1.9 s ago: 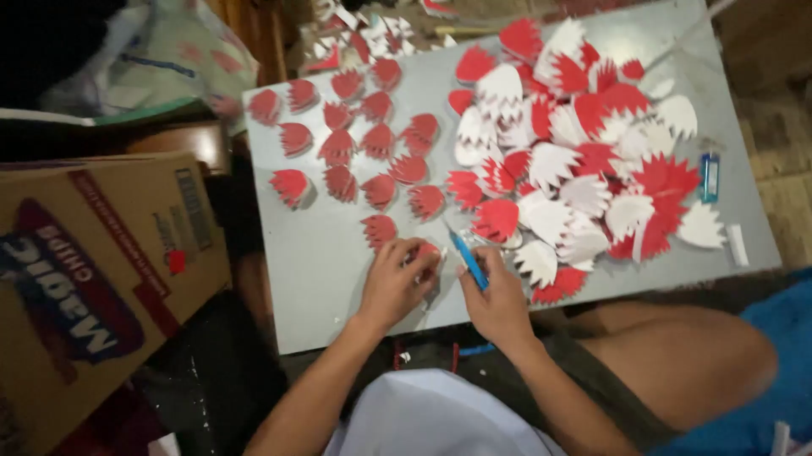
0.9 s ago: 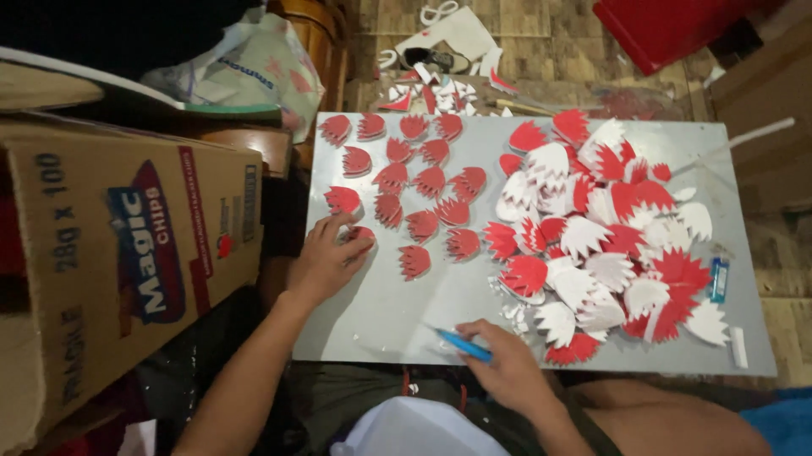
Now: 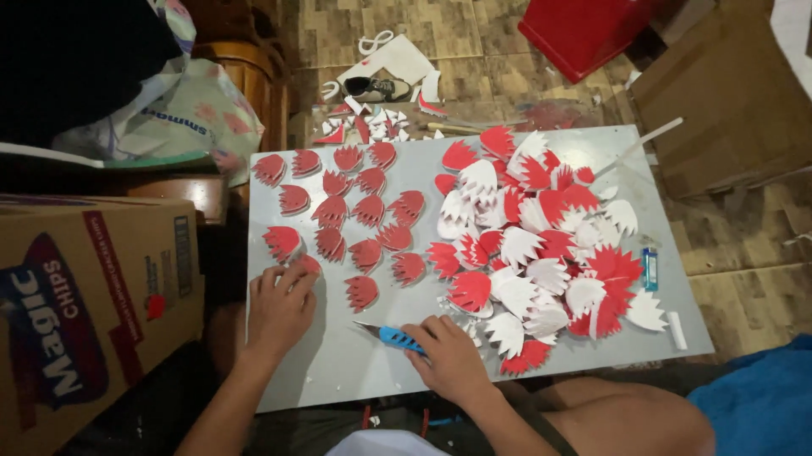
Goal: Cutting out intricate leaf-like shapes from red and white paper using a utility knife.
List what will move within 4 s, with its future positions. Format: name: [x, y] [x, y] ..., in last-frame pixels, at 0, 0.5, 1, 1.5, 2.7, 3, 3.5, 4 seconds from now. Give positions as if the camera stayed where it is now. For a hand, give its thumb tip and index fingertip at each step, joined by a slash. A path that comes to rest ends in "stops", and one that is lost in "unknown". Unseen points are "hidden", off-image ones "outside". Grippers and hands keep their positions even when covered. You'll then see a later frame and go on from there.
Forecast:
blue utility knife: [398, 338] [413, 337] [441, 340] stops
left hand: [306, 291]/[315, 273] [315, 286]/[321, 271] [464, 266]/[445, 241] [493, 262]/[482, 240] [449, 160]/[443, 137] [481, 166]/[479, 144] [538, 204]/[524, 191] [522, 199]/[515, 182]
right hand: [409, 351]/[402, 328] [431, 361]/[427, 333] unknown

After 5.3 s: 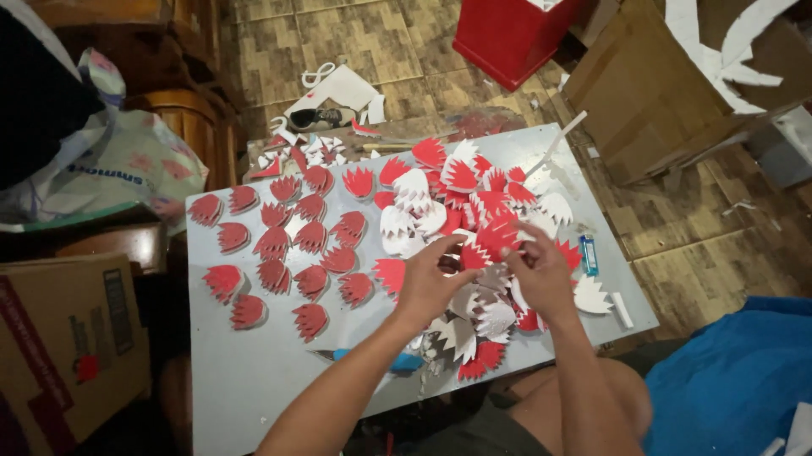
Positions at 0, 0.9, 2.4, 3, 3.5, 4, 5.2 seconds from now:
blue utility knife: [391, 361] [391, 361] [360, 345] [400, 332] [385, 322] [398, 332] [411, 374]
thick stack of red and white leaf cutouts: [488, 246] [441, 263] [293, 337] [357, 333] [356, 339] stops
left hand: [480, 278]/[464, 240] [437, 277]/[422, 239] [294, 353]/[280, 317] [365, 349]/[340, 313] [368, 364]/[363, 337] [369, 358]/[368, 332] [371, 350]/[370, 332]
right hand: [505, 254]/[514, 222] [446, 303]/[461, 242] [379, 359]/[367, 336] [383, 348]/[384, 323] [372, 347]/[371, 325] [391, 354]/[386, 312] [418, 385]/[408, 355]

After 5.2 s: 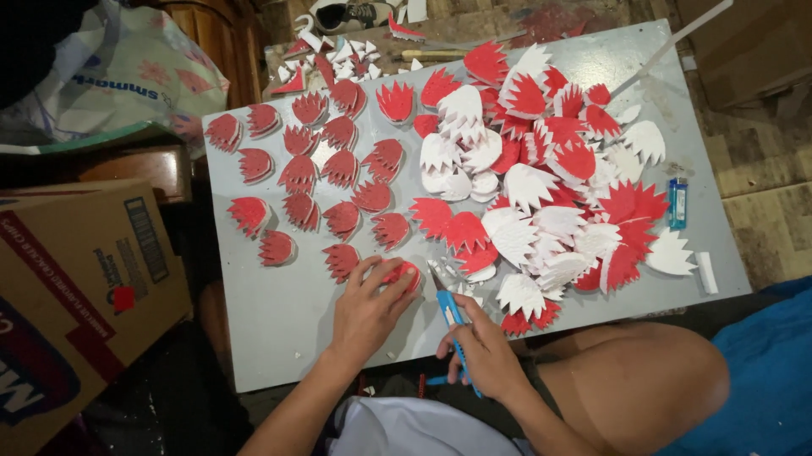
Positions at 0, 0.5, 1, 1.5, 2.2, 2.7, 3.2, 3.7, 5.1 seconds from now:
blue utility knife: [452, 317] [441, 321] [442, 320] [437, 318] [436, 309] [437, 310] [439, 316] [438, 314] [509, 290]
thick stack of red and white leaf cutouts: [401, 279] [401, 276] [402, 276] [401, 274] [402, 274] [402, 273] [402, 276] [402, 278] [244, 292]
left hand: [410, 291]/[411, 274] [411, 291]/[412, 273] [410, 290]/[412, 271] [409, 287]/[413, 269] [409, 286]/[416, 267] [409, 286]/[416, 269] [409, 285]/[414, 270] [409, 293]/[415, 271] [263, 305]/[249, 286]
right hand: [460, 331]/[449, 297] [439, 338]/[439, 300] [438, 338]/[442, 297] [435, 336]/[438, 294] [437, 331]/[436, 289] [437, 331]/[437, 290] [442, 342]/[440, 301] [439, 335]/[440, 298] [501, 308]/[506, 278]

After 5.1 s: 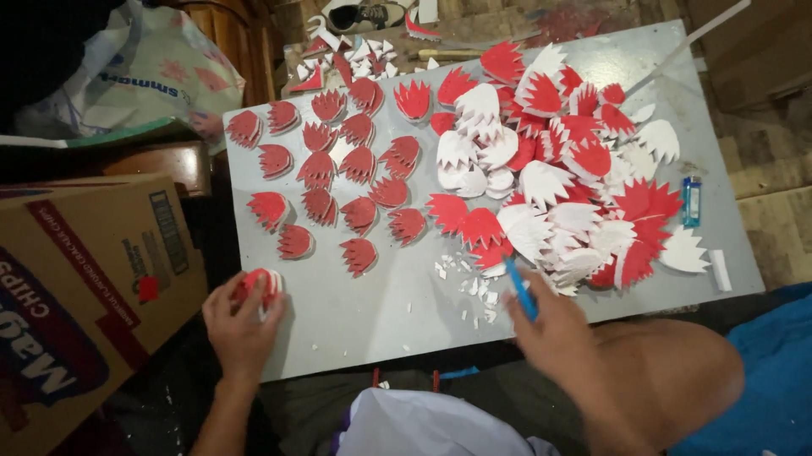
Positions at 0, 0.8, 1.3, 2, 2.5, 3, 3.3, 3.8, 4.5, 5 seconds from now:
blue utility knife: [520, 288] [519, 219] [491, 218] [549, 181] [596, 198] [605, 185] [603, 188] [562, 203] [556, 211] [557, 215]
small stack of red and white leaf cutouts: hidden hidden hidden hidden hidden hidden hidden [514, 223] [505, 231] [494, 233]
left hand: [278, 298]/[265, 280] [283, 293]/[262, 272] [279, 295]/[259, 271] [477, 227]/[477, 202] [474, 202]/[472, 177] [485, 196]/[489, 174] [495, 243]/[474, 215] [497, 220]/[507, 204] [510, 249]/[514, 208] [501, 255]/[499, 211]
right hand: [513, 305]/[518, 275] [519, 247]/[525, 217] [492, 236]/[504, 213] [521, 207]/[530, 192] [552, 222]/[569, 202] [566, 202]/[577, 181] [568, 206]/[576, 183] [528, 236]/[536, 218] [515, 241]/[525, 217] [513, 245]/[517, 220]

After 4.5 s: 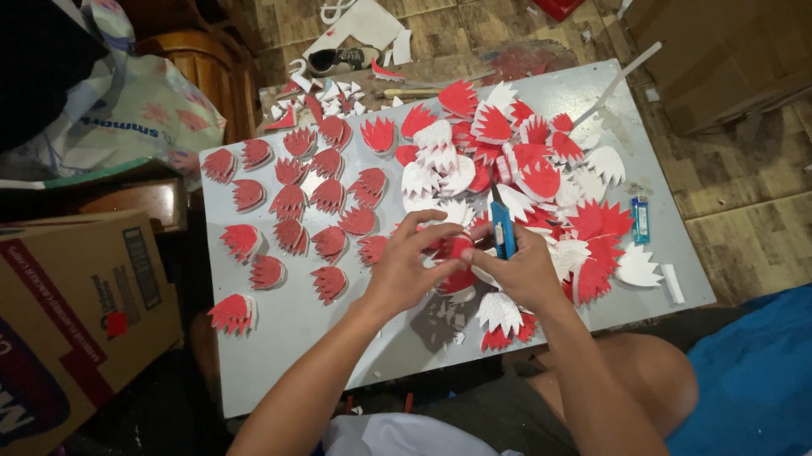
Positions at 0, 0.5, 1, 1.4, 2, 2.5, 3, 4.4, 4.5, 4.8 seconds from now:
blue utility knife: [502, 228] [503, 232] [413, 295] [409, 295] [422, 289] [445, 280] [455, 280] [425, 323] [423, 322] [419, 325]
small stack of red and white leaf cutouts: [455, 250] [445, 251] [380, 320] [381, 324] [352, 321] [416, 356] [385, 302] [392, 298] stops
left hand: [460, 265]/[460, 227] [450, 272]/[446, 230] [393, 337]/[382, 305] [389, 335]/[384, 308] [365, 336]/[354, 320] [409, 381]/[416, 355] [393, 316]/[390, 303] [397, 313]/[398, 292] stops
right hand: [467, 258]/[475, 235] [465, 262]/[468, 239] [402, 322]/[399, 310] [400, 321]/[397, 310] [408, 304]/[400, 297] [429, 290]/[424, 282] [457, 308]/[448, 269] [433, 361]/[432, 311] [432, 363]/[431, 311] [426, 367]/[426, 313]

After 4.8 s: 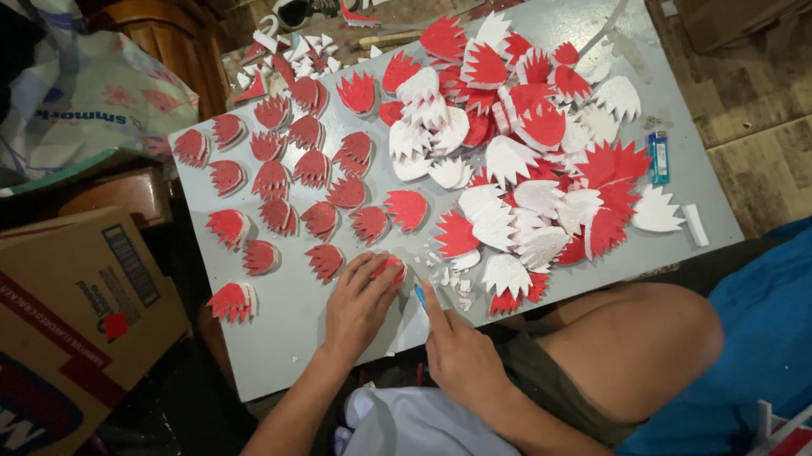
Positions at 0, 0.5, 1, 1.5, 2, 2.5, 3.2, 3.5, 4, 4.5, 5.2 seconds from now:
blue utility knife: [421, 296] [417, 294] [416, 290] [416, 288] [425, 299] [420, 292] [487, 322] [471, 303] [437, 305] [441, 293] [519, 225]
small stack of red and white leaf cutouts: [391, 270] [390, 269] [388, 269] [390, 271] [390, 267] [389, 270] [392, 274] [315, 308] [189, 268] [200, 258] [215, 258]
left hand: [396, 284]/[397, 262] [396, 285]/[398, 262] [396, 284]/[398, 262] [397, 282]/[397, 263] [398, 282]/[398, 265] [398, 283]/[396, 266] [401, 289]/[404, 270] [333, 322]/[323, 300] [211, 274]/[189, 254] [218, 260]/[202, 247] [212, 262]/[203, 249]
right hand: [432, 337]/[428, 283] [430, 333]/[426, 281] [428, 330]/[424, 278] [429, 328]/[423, 276] [440, 343]/[438, 293] [433, 333]/[431, 283] [492, 346]/[485, 296] [479, 330]/[465, 284] [443, 334]/[429, 286] [445, 320]/[436, 274] [508, 249]/[511, 216]

